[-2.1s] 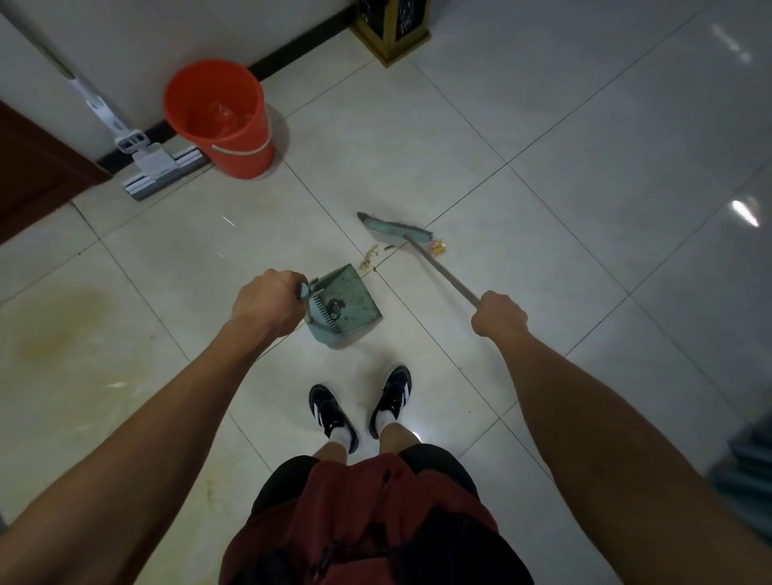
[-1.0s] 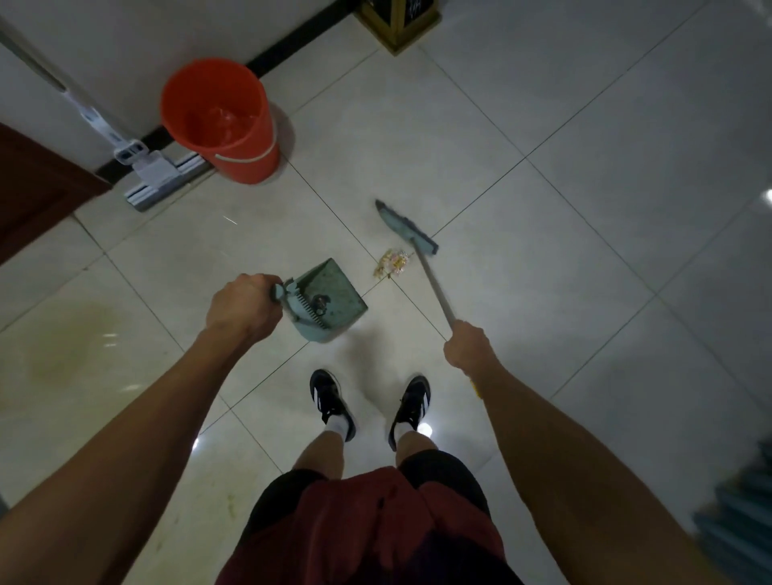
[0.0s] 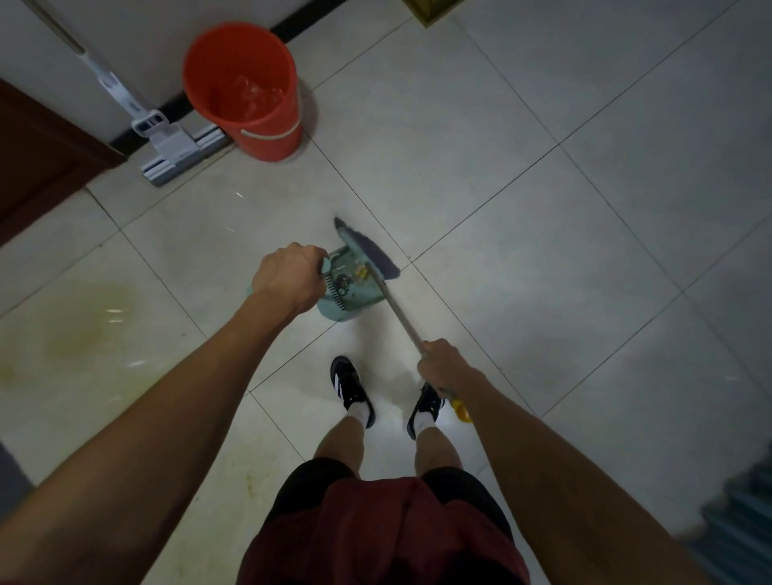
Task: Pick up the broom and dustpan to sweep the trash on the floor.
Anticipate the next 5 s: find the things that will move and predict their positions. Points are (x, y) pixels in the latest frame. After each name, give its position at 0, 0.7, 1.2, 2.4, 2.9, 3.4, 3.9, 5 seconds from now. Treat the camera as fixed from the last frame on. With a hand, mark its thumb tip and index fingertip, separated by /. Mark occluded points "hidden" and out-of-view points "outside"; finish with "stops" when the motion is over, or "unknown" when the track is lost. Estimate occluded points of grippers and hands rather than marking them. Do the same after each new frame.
green broom with metal handle: (368, 263) (362, 276) (369, 255) (361, 248) (330, 290) (275, 287) (284, 273) (326, 287)
green long-handled dustpan: (347, 287) (332, 319) (292, 302) (273, 330) (265, 329) (261, 348) (246, 374) (285, 384)
small pile of trash scraps: (361, 273) (324, 294) (305, 279) (288, 304) (287, 306) (282, 311) (273, 334) (289, 341)
left hand: (314, 276)/(322, 270) (281, 312)/(283, 308) (247, 322)/(247, 321) (226, 330)/(223, 328) (229, 334)/(225, 335) (220, 351)/(217, 352) (206, 392)/(205, 396) (254, 416)/(255, 415)
right hand: (427, 363)/(424, 354) (463, 387)/(458, 391) (445, 354)/(441, 346) (442, 368)/(439, 355) (396, 390)/(396, 384) (394, 379)/(387, 357) (403, 333)/(396, 317) (447, 341)/(439, 324)

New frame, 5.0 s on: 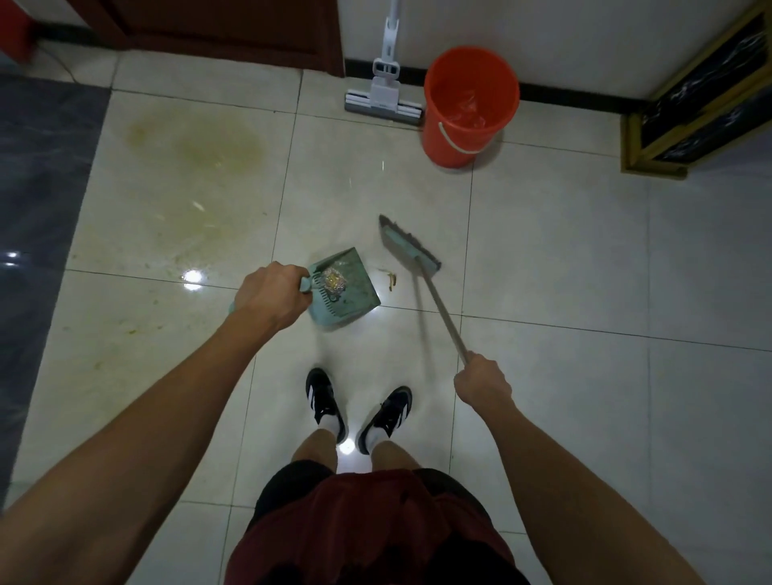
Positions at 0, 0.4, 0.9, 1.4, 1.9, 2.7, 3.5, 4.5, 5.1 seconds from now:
green broom with metal handle: (417, 259) (398, 265) (345, 258) (369, 268) (322, 267) (314, 313) (314, 304) (285, 365) (301, 361)
green long-handled dustpan: (341, 288) (324, 281) (317, 286) (298, 294) (292, 303) (282, 330) (265, 382) (233, 456) (239, 456)
small pile of trash scraps: (334, 281) (316, 276) (306, 281) (288, 288) (282, 297) (272, 322) (251, 381) (219, 451) (224, 454)
left hand: (306, 287)/(304, 288) (290, 286)/(287, 290) (284, 288)/(282, 288) (266, 299)/(262, 301) (262, 307)/(259, 307) (258, 327)/(255, 328) (217, 404)/(211, 411) (183, 460)/(177, 467) (192, 465)/(185, 472)
right hand: (464, 373)/(467, 358) (443, 364)/(446, 352) (410, 387)/(409, 366) (414, 380)/(421, 359) (401, 391)/(399, 369) (410, 409)/(401, 389) (397, 361)/(397, 352) (389, 459)/(395, 458) (378, 438)/(371, 433)

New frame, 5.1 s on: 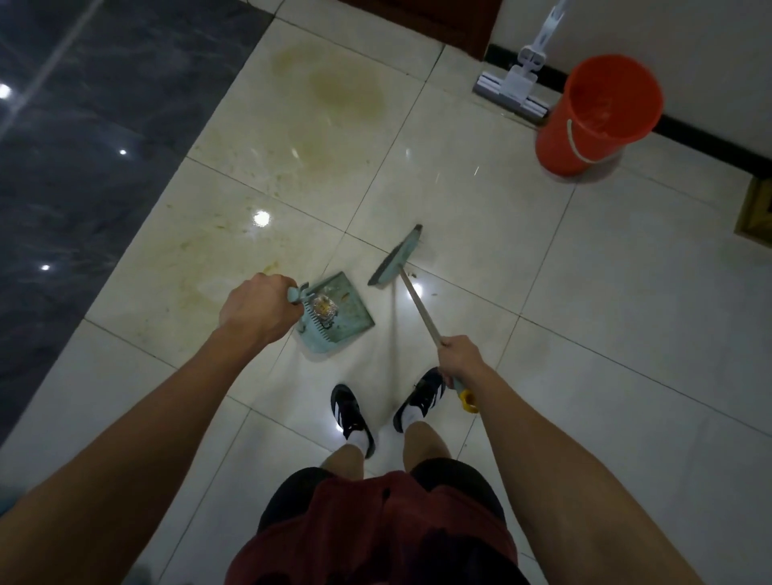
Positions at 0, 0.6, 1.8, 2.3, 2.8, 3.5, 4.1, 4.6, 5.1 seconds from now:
green broom with metal handle: (399, 265) (473, 332) (530, 318) (478, 299) (507, 307) (467, 286) (399, 291) (407, 292) (375, 318)
green long-handled dustpan: (334, 314) (393, 335) (466, 295) (464, 294) (431, 310) (387, 311) (365, 313) (310, 319) (301, 331)
small pile of trash scraps: (323, 306) (384, 325) (461, 284) (461, 283) (423, 300) (380, 303) (356, 304) (299, 313) (290, 324)
left hand: (296, 304)/(290, 306) (356, 316)/(351, 315) (439, 280)/(437, 276) (444, 288)/(440, 285) (404, 298)/(399, 296) (370, 301)/(365, 293) (341, 303)/(337, 304) (272, 322)/(265, 325) (264, 330)/(261, 330)
right hand: (448, 357)/(439, 354) (502, 441)/(490, 435) (532, 447)/(529, 445) (501, 447)/(489, 445) (515, 457)/(510, 451) (503, 445)/(496, 442) (449, 434)/(439, 433) (441, 406)/(438, 412) (427, 424)/(427, 430)

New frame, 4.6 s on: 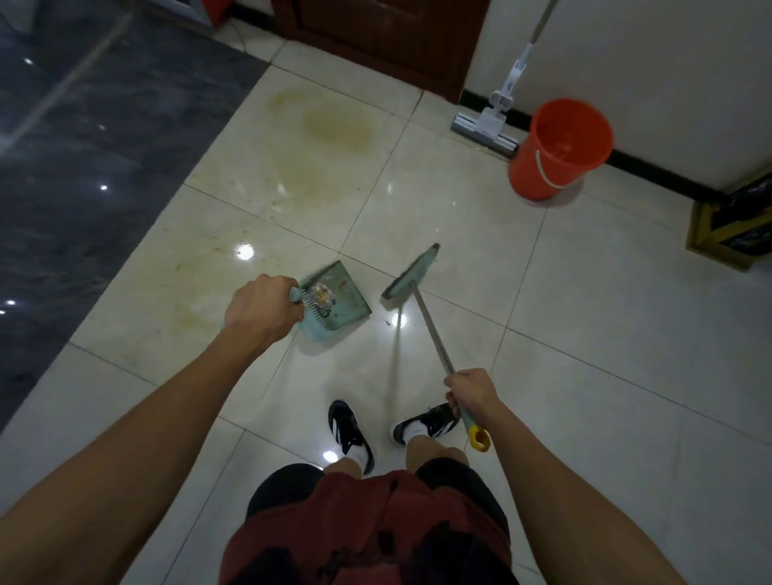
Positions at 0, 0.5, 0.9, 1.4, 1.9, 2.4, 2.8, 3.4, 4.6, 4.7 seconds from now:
green broom with metal handle: (414, 283) (385, 309) (404, 306) (344, 294) (416, 317) (474, 301) (462, 309) (423, 295) (411, 285) (418, 285)
green long-handled dustpan: (332, 302) (322, 315) (336, 324) (282, 335) (341, 335) (396, 329) (395, 313) (392, 308) (352, 304) (349, 298)
small pile of trash scraps: (322, 297) (313, 309) (327, 318) (272, 330) (331, 327) (386, 321) (387, 306) (383, 301) (341, 297) (337, 293)
left hand: (298, 305)/(291, 308) (289, 313)/(286, 314) (298, 314)/(294, 311) (246, 335)/(241, 336) (311, 329)/(307, 328) (368, 320)/(365, 317) (373, 311)/(367, 307) (368, 310)/(363, 307) (319, 307)/(319, 309) (312, 301)/(308, 304)
right hand: (450, 386)/(448, 392) (438, 405)/(438, 412) (455, 413)/(450, 418) (393, 382)/(395, 387) (453, 416)/(454, 419) (510, 435)/(502, 426) (499, 433)/(498, 425) (478, 426)/(470, 422) (472, 415)/(465, 412) (472, 409)/(465, 408)

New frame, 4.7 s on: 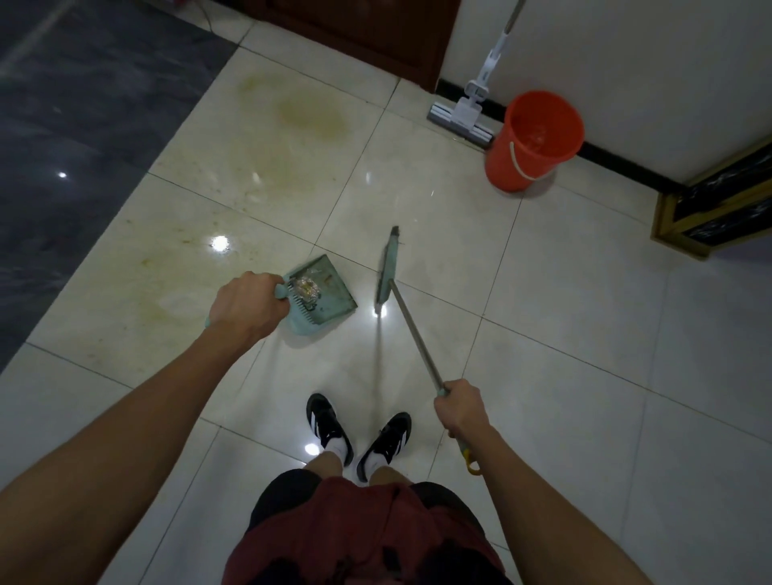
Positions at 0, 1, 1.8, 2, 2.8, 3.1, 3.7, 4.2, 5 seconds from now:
green broom with metal handle: (391, 280) (513, 243) (632, 191) (638, 165) (689, 101) (697, 106) (694, 109) (690, 113) (691, 115)
green long-handled dustpan: (318, 294) (460, 214) (643, 101) (658, 56) outside outside outside (693, 29) (699, 20)
small pile of trash scraps: (306, 289) (451, 209) (636, 94) (652, 49) outside outside hidden hidden hidden
left hand: (281, 298)/(276, 301) (416, 200)/(407, 203) (589, 64)/(583, 58) (610, 12)/(600, 6) outside (648, 30)/(650, 33) (670, 45)/(665, 49) (655, 88)/(647, 94) (666, 73)/(664, 75)
right hand: (444, 402)/(438, 401) (525, 346)/(522, 345) (628, 266)/(628, 269) (636, 234)/(637, 238) (675, 167)/(669, 171) (685, 167)/(679, 171) (685, 172)/(678, 177) (680, 173)/(673, 178) (679, 182)/(672, 187)

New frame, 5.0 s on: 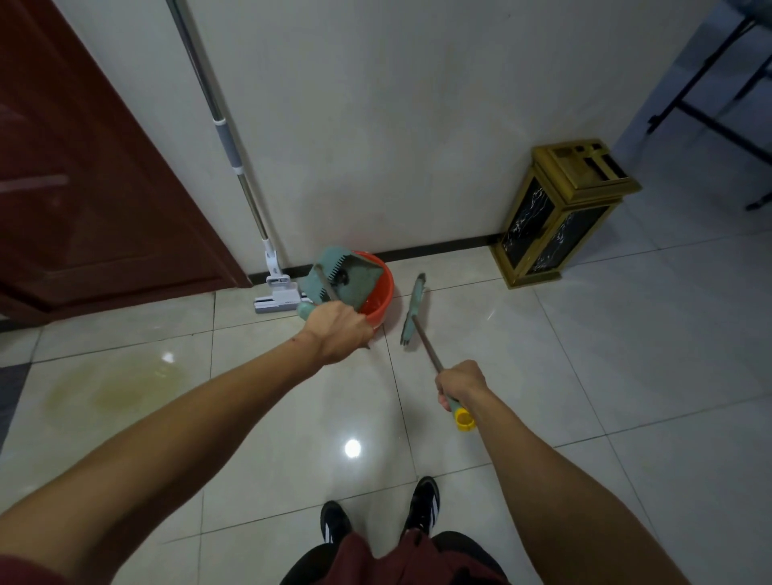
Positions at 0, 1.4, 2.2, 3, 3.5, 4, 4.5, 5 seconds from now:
green broom with metal handle: (414, 316) (528, 280) (498, 206) (488, 177) (480, 158) (476, 146) (473, 142) (471, 178)
green long-handled dustpan: (345, 277) (489, 249) (463, 196) (470, 178) (461, 167) (459, 163) (461, 169) (467, 171)
left hand: (351, 333)/(352, 331) (459, 252)/(459, 254) (448, 206)/(449, 206) (455, 179)/(455, 181) (455, 173)/(451, 175) (456, 181)/(455, 182) (459, 196)/(471, 192) (459, 197)/(471, 193)
right hand: (445, 387)/(445, 388) (546, 345)/(547, 348) (524, 248)/(523, 255) (521, 196)/(517, 201) (490, 164)/(491, 175) (471, 157)/(475, 161) (466, 159)/(471, 162) (498, 191)/(496, 200)

